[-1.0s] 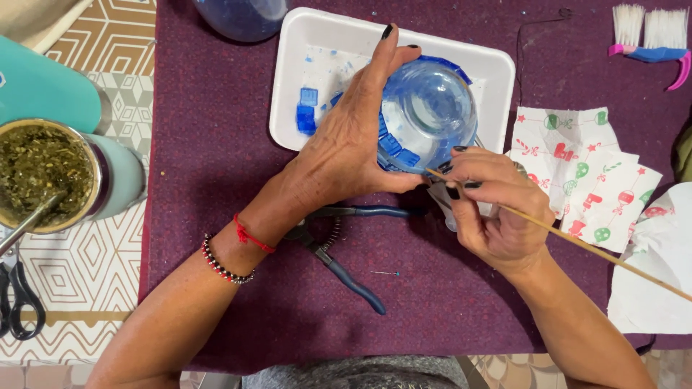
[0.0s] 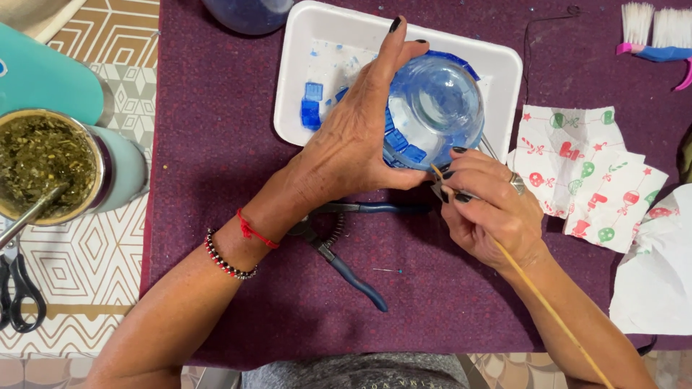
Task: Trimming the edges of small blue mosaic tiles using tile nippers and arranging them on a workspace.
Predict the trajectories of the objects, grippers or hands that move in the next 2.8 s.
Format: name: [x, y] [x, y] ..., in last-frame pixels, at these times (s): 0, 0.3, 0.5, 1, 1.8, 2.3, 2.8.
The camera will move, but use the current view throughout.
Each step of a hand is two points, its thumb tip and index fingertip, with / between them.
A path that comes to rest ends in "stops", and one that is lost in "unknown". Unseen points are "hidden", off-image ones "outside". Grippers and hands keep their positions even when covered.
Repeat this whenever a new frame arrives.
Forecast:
long wooden skewer: [521, 276] [520, 275] [519, 274] [564, 249] [560, 259] [560, 262] [564, 253]
right hand: [448, 205]/[457, 205] [450, 205]/[458, 204] [450, 205]/[455, 203] [460, 195]/[476, 197] [453, 182]/[462, 195] [453, 181]/[461, 195] [454, 184]/[469, 191]

